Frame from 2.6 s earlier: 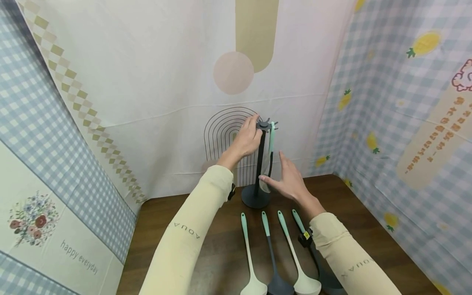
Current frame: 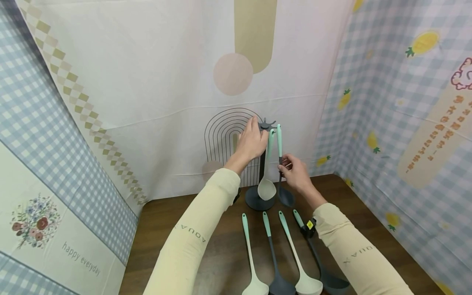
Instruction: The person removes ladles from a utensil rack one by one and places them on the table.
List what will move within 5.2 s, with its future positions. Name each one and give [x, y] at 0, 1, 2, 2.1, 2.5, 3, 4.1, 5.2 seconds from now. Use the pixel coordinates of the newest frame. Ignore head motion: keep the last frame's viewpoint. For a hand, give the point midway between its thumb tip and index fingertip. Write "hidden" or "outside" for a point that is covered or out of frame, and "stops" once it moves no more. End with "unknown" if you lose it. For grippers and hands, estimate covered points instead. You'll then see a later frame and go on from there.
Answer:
dark gray ladle with mint handle: [281, 166] [284, 166] [296, 169] [298, 171] [306, 182] [319, 201] [332, 230] [332, 243]
right hand: [281, 163] [284, 162] [296, 166] [298, 168] [305, 178] [317, 194] [328, 225] [331, 237]

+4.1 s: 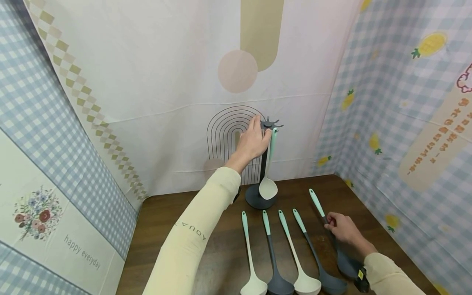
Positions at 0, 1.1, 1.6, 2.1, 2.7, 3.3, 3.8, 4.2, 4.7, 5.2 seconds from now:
dark gray ladle with mint handle: [332, 230] [332, 243] stops
right hand: [328, 225] [330, 237] [330, 238] [323, 219] [311, 209] [296, 195] [282, 175] [274, 161] [267, 164] [268, 169]

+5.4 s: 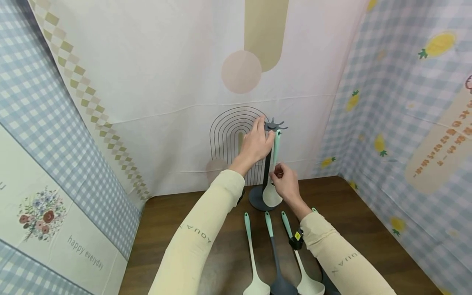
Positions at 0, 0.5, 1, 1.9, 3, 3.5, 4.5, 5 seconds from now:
white ladle with mint handle: [274, 168] [279, 169] [287, 171] [310, 169] [346, 188] [359, 207] [362, 230] [362, 238]
right hand: [273, 172] [277, 175] [285, 176] [309, 172] [344, 190] [356, 205] [362, 229] [360, 237]

